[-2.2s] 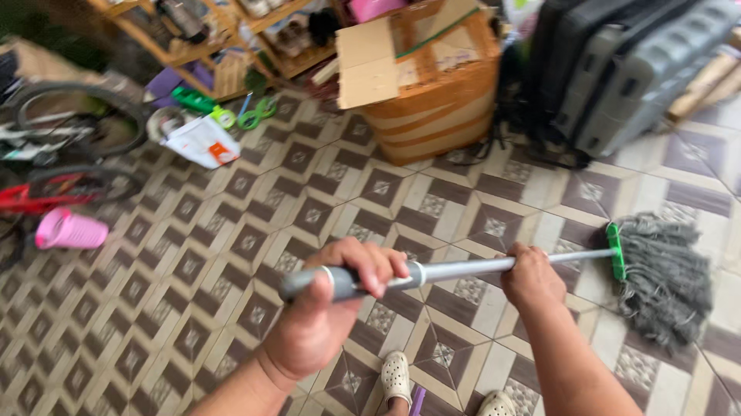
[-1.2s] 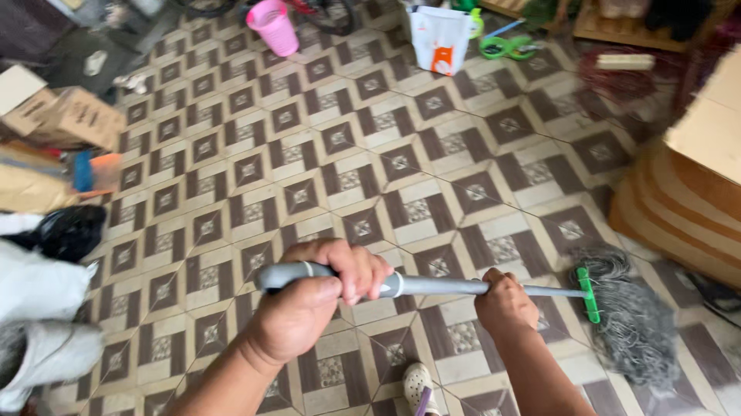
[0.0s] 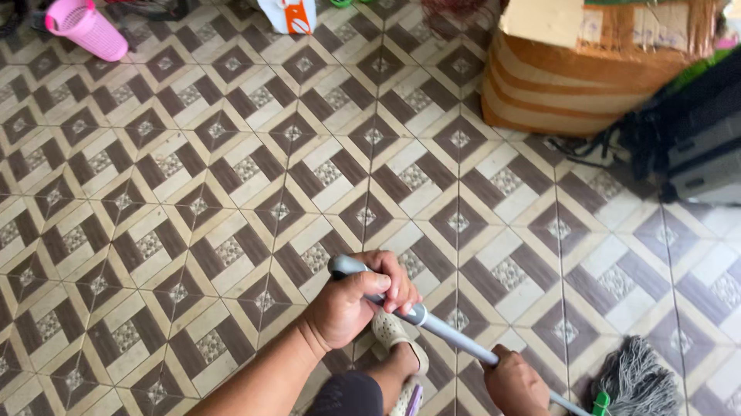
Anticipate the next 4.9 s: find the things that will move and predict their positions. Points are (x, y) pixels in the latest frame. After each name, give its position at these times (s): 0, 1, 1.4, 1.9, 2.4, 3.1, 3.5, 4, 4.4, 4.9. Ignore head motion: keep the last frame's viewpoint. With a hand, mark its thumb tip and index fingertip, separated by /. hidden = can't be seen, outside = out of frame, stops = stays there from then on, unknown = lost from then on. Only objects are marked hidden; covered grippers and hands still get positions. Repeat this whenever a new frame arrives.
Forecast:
grey string mop with silver handle and green clamp: (475, 349) (378, 281) (419, 377) (342, 257) outside outside outside (402, 333) (320, 138) (398, 355)
left hand: (384, 282)/(385, 297) (177, 166)/(200, 191) (323, 295)/(322, 304) (97, 72)/(131, 109) (327, 409)/outside outside outside (259, 137)/(254, 176) outside (280, 209)/(266, 217)
right hand: (485, 357)/(492, 357) (403, 287)/(411, 285) (437, 377)/(440, 375) (372, 261)/(383, 262) outside outside outside (429, 312)/(452, 311) (370, 165)/(390, 171) (423, 325)/(436, 336)

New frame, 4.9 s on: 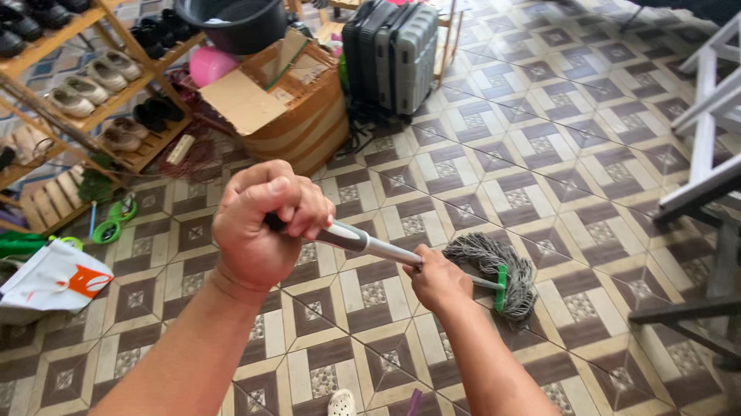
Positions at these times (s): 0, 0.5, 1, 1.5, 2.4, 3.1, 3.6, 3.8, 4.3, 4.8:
grey string mop with silver handle and green clamp: (403, 257) (647, 415) (528, 342) (244, 246) (423, 298) (523, 395) (244, 227) (152, 198) (149, 220) (160, 238)
left hand: (281, 184)/(277, 215) (621, 403)/outside (476, 320)/(451, 349) outside/(13, 234) (325, 221)/(309, 251) (473, 329)/(449, 356) (36, 135)/(46, 175) outside outside outside
right hand: (405, 265)/(418, 263) (631, 412)/(627, 402) (523, 344)/(525, 335) (285, 255)/(297, 251) (429, 304)/(441, 302) (518, 390)/(529, 381) (287, 244)/(300, 241) (209, 217)/(223, 214) (213, 237)/(221, 228) (217, 247)/(217, 242)

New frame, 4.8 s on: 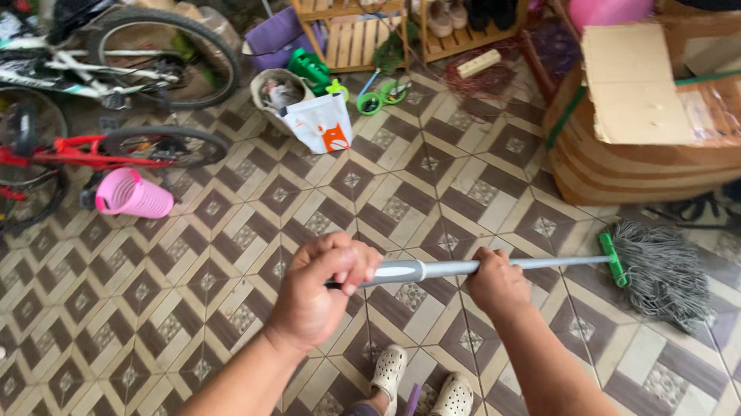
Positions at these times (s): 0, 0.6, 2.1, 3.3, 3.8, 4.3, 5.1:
grey string mop with silver handle and green clamp: (459, 268) (352, 235) (220, 310) (389, 285) (271, 383) outside outside
left hand: (346, 251)/(329, 276) (147, 201)/(162, 243) outside (258, 335)/(268, 327) outside unknown
right hand: (473, 270)/(475, 261) (374, 247)/(383, 240) (264, 306)/(280, 292) (418, 284)/(422, 273) (322, 355)/(324, 340) outside (254, 404)/(254, 389)

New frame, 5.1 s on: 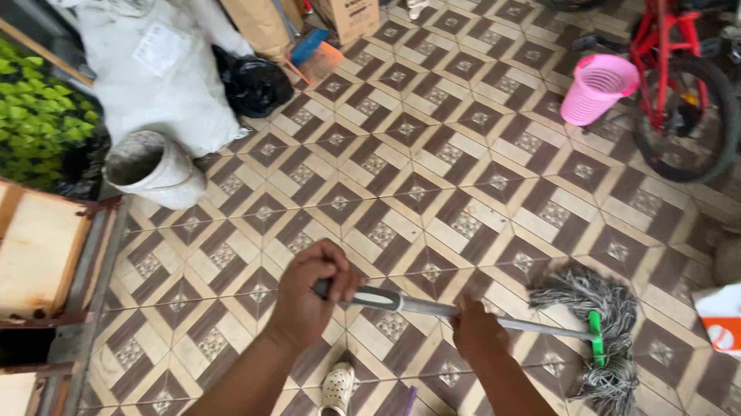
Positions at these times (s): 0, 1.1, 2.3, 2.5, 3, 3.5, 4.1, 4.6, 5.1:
grey string mop with silver handle and green clamp: (441, 310) outside (378, 374) (264, 413) outside outside outside outside hidden
left hand: (327, 266)/(339, 268) outside (209, 389)/(220, 385) outside unknown
right hand: (451, 318)/(462, 313) (86, 413)/(85, 388) (414, 362)/(418, 356) (321, 386)/(328, 371) outside outside (172, 378)/(177, 365) outside outside

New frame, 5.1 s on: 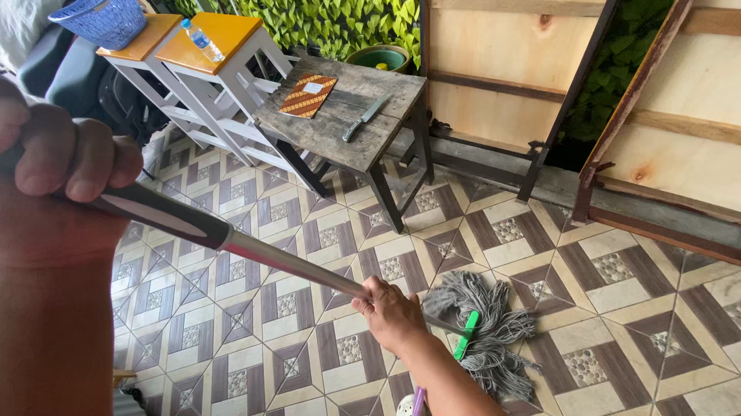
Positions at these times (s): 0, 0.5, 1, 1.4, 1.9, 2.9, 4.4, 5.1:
grey string mop with silver handle and green clamp: (345, 285) (520, 332) outside (646, 332) (400, 260) outside (552, 231) outside
left hand: outside/(33, 155) (328, 180)/(339, 184) outside (563, 223)/(583, 229) (184, 155)/(183, 145) outside (439, 155)/(448, 148) outside
right hand: (354, 300)/(367, 298) (513, 341)/(520, 331) outside (613, 333)/(625, 338) (401, 270)/(415, 269) outside (547, 249)/(560, 256) outside

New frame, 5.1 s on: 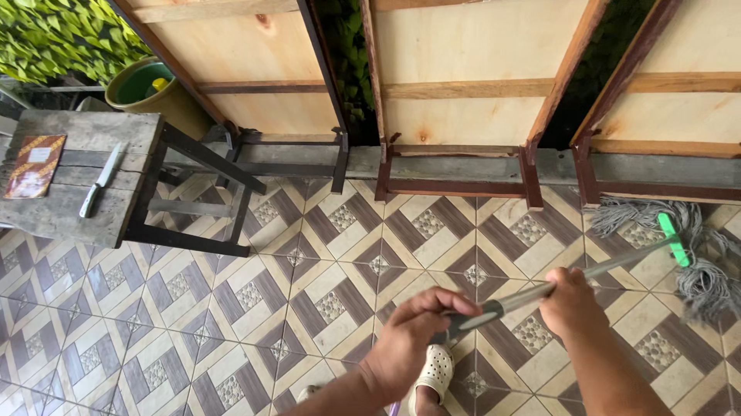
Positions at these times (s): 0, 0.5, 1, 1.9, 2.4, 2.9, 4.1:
grey string mop with silver handle and green clamp: (530, 296) (281, 268) (60, 314) (369, 391) (54, 393) (85, 406) outside
left hand: (445, 321)/(468, 313) (68, 296)/(85, 285) outside outside outside outside outside
right hand: (541, 293)/(550, 283) (329, 260)/(343, 253) (149, 292)/(170, 285) (414, 369)/(421, 370) (150, 348)/(173, 341) (165, 366)/(192, 364) outside

